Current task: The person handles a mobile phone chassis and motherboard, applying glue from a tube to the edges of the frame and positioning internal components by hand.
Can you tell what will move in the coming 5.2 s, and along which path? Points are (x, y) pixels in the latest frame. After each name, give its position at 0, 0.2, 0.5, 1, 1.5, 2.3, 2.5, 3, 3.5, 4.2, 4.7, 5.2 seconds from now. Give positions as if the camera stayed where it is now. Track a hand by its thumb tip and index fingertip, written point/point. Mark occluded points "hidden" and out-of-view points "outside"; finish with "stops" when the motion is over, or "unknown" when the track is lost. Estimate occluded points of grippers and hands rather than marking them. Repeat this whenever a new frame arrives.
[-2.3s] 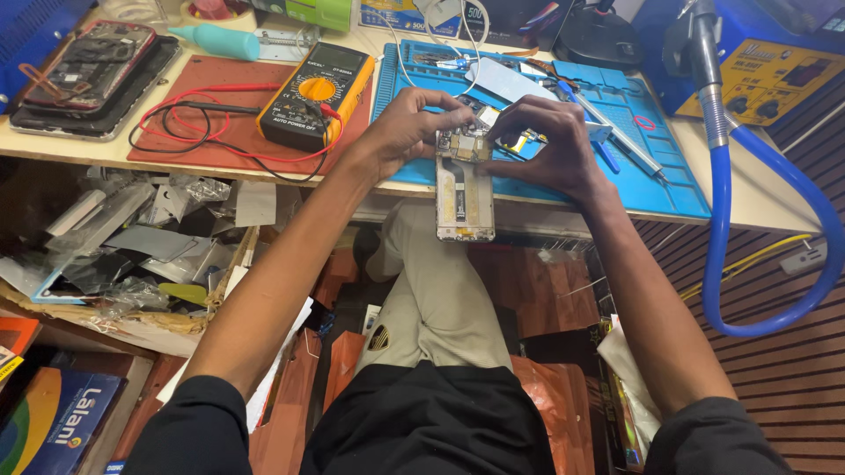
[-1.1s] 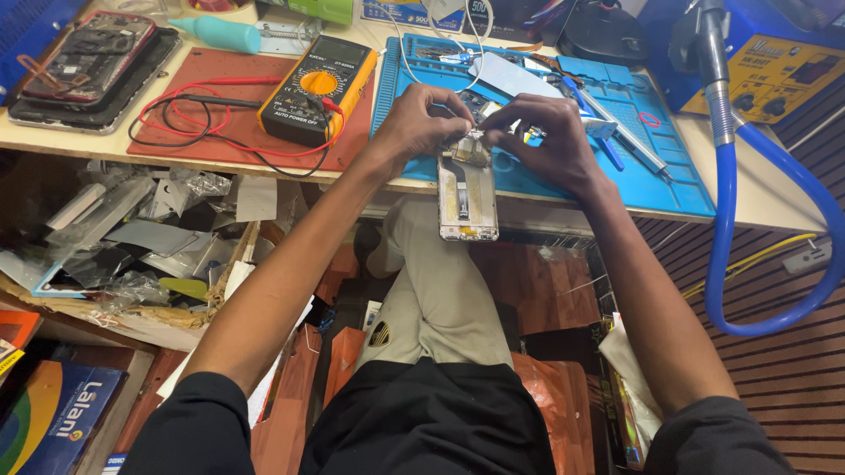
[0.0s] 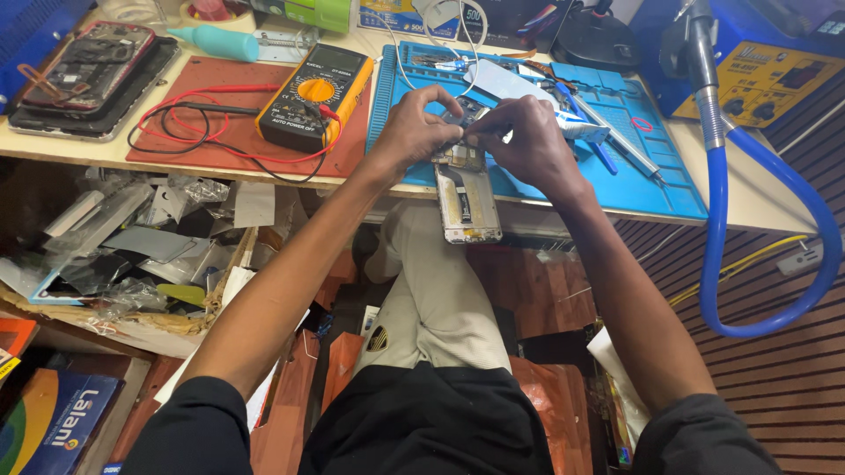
right hand: (473, 137)/(467, 126) (476, 138)/(471, 128) (470, 145)/(468, 131) (471, 152)/(472, 143) (482, 115)/(472, 104) (470, 136)/(465, 121) (472, 133)/(467, 120) (471, 143)/(471, 128) (473, 142)/(475, 125) (482, 133)/(476, 126) (468, 186)/(466, 155) (485, 166)/(475, 141)

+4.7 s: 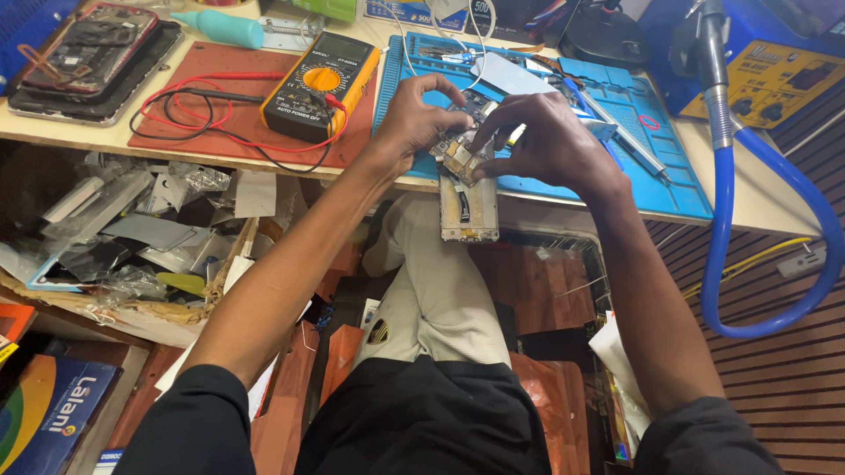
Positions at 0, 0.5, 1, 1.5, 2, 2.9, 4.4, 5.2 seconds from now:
left hand: (469, 120)/(462, 103) (469, 120)/(466, 99) (459, 114)/(471, 105) (460, 113)/(472, 111) stops
right hand: (475, 178)/(474, 147) (493, 158)/(483, 133) (487, 155)/(483, 125) (483, 168)/(472, 142) (477, 162)/(486, 134) (478, 163)/(485, 107) (480, 159)/(475, 137) (481, 152)/(485, 133)

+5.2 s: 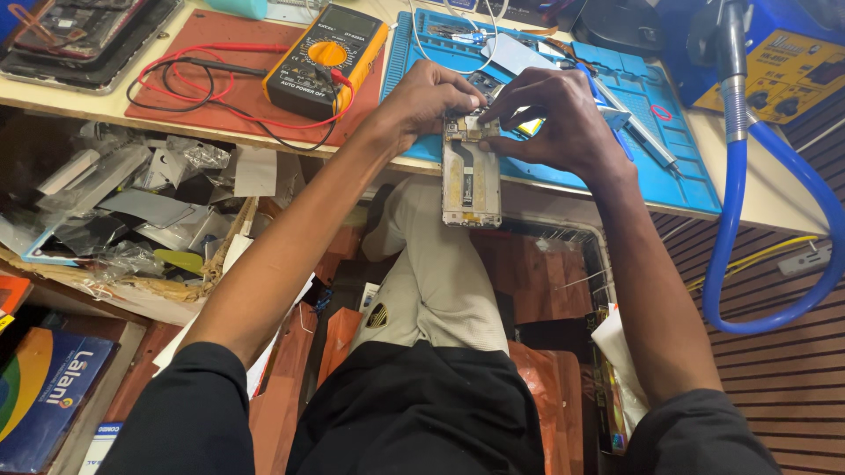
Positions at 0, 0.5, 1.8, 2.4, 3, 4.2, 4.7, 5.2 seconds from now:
open phone chassis: (471, 169) (472, 167) (472, 167) (473, 168) (479, 145) (497, 130) stops
phone motherboard: (471, 128) (472, 125) (472, 127) (475, 126) (488, 98) (511, 81) stops
left hand: (474, 102)/(482, 103) (469, 101)/(481, 103) (469, 105)/(482, 104) (468, 105)/(484, 101) (485, 79)/(486, 45) (515, 91)/(510, 62) (508, 90)/(503, 69) (508, 90)/(504, 60)
right hand: (491, 140)/(497, 119) (490, 142)/(490, 115) (493, 143)/(492, 115) (498, 138)/(498, 109) (502, 109)/(508, 79) (528, 82)/(539, 66) (521, 73)/(526, 36) (544, 74)/(546, 51)

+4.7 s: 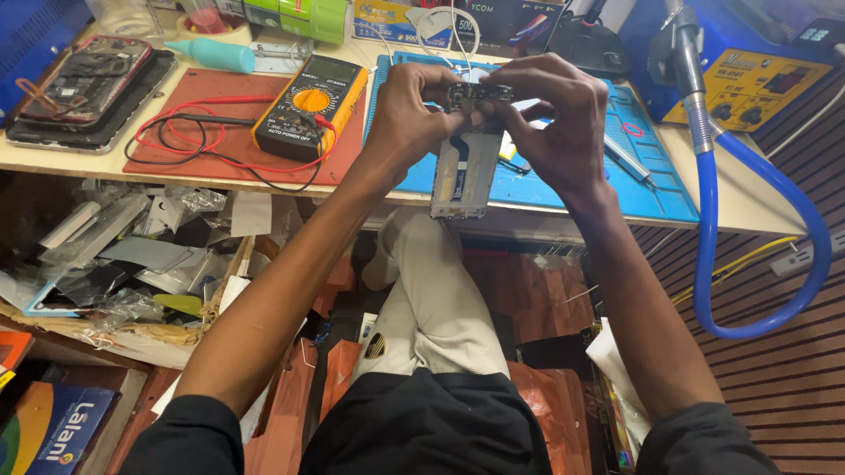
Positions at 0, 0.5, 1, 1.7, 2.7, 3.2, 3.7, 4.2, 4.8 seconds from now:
open phone chassis: (470, 154) (467, 155) (467, 156) (464, 157) (465, 162) (462, 160) (467, 168) stops
phone motherboard: (479, 106) (477, 108) (478, 109) (478, 109) (479, 113) (473, 112) (471, 125) stops
left hand: (477, 117)/(472, 98) (475, 118)/(471, 90) (475, 121)/(472, 97) (479, 116)/(465, 83) (483, 127)/(473, 96) (472, 119)/(476, 104) (470, 129)/(469, 118) (465, 130)/(461, 121) (466, 132)/(464, 123)
right hand: (485, 102)/(485, 70) (508, 101)/(508, 80) (511, 102)/(506, 82) (505, 99)/(504, 85) (500, 109)/(501, 97) (493, 104)/(493, 91) (484, 115)/(477, 106) stops

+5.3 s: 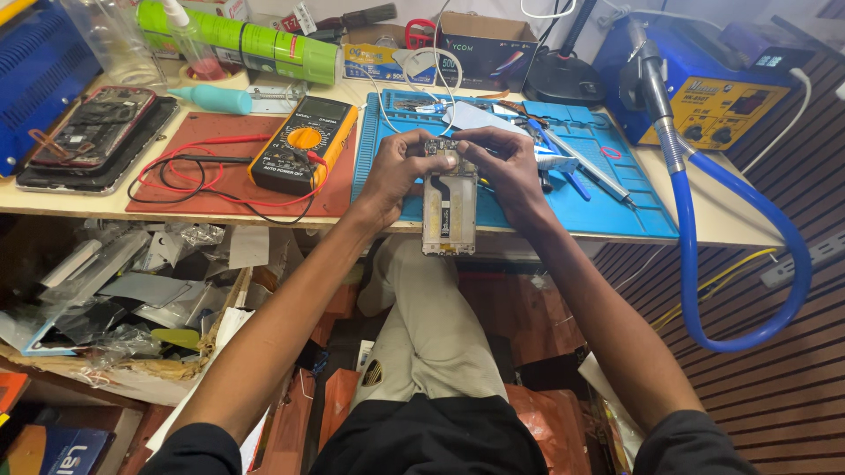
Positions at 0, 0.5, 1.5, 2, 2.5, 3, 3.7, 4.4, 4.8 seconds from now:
open phone chassis: (450, 197) (451, 196) (456, 177) stops
phone motherboard: (450, 156) (451, 155) (463, 137) (462, 135) (463, 138) stops
left hand: (450, 160)/(447, 151) (451, 161)/(452, 145) (441, 160)/(453, 135) (440, 159)/(450, 133) (441, 159)/(454, 136) (446, 164)/(457, 137) (450, 166)/(461, 140) (445, 166)/(458, 138) (444, 155)/(454, 134)
right hand: (461, 148)/(454, 140) (471, 142)/(457, 137) (473, 135)/(474, 113) (452, 154)/(452, 137) (452, 156)/(456, 142) (454, 156)/(462, 116) (451, 158)/(457, 125) (453, 155)/(455, 124) (458, 152)/(454, 119)

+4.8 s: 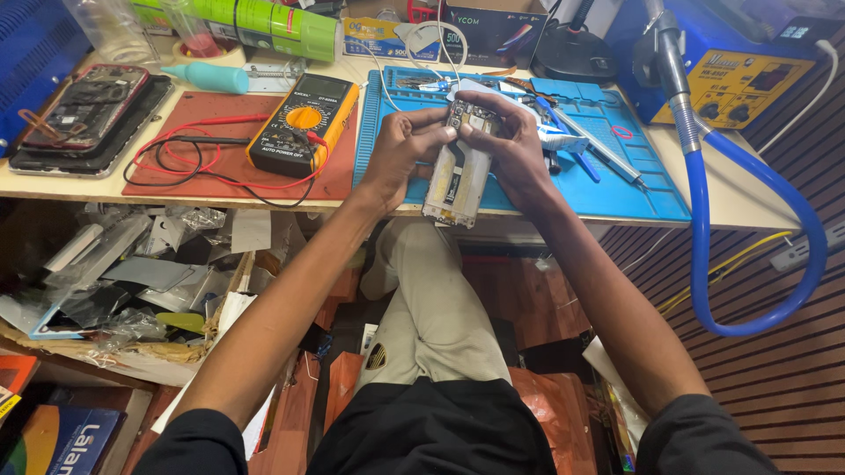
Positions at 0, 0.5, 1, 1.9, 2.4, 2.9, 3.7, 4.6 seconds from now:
open phone chassis: (462, 164) (457, 161) (459, 158) (451, 163) (452, 138) (447, 137) (462, 136) (455, 154)
phone motherboard: (473, 120) (467, 118) (468, 115) (463, 121) (449, 96) (444, 96) (469, 94) (463, 107)
left hand: (448, 135)/(458, 114) (445, 132)/(455, 115) (431, 121)/(450, 109) (432, 124)/(446, 116) (433, 109)/(440, 94) (438, 127)/(428, 89) (453, 132)/(445, 84) (467, 115)/(453, 96)
right hand: (463, 132)/(458, 97) (460, 135)/(456, 90) (459, 132)/(459, 85) (451, 140)/(449, 89) (447, 142)/(460, 92) (440, 159)/(455, 88) (491, 100)/(499, 101) (494, 101)/(487, 92)

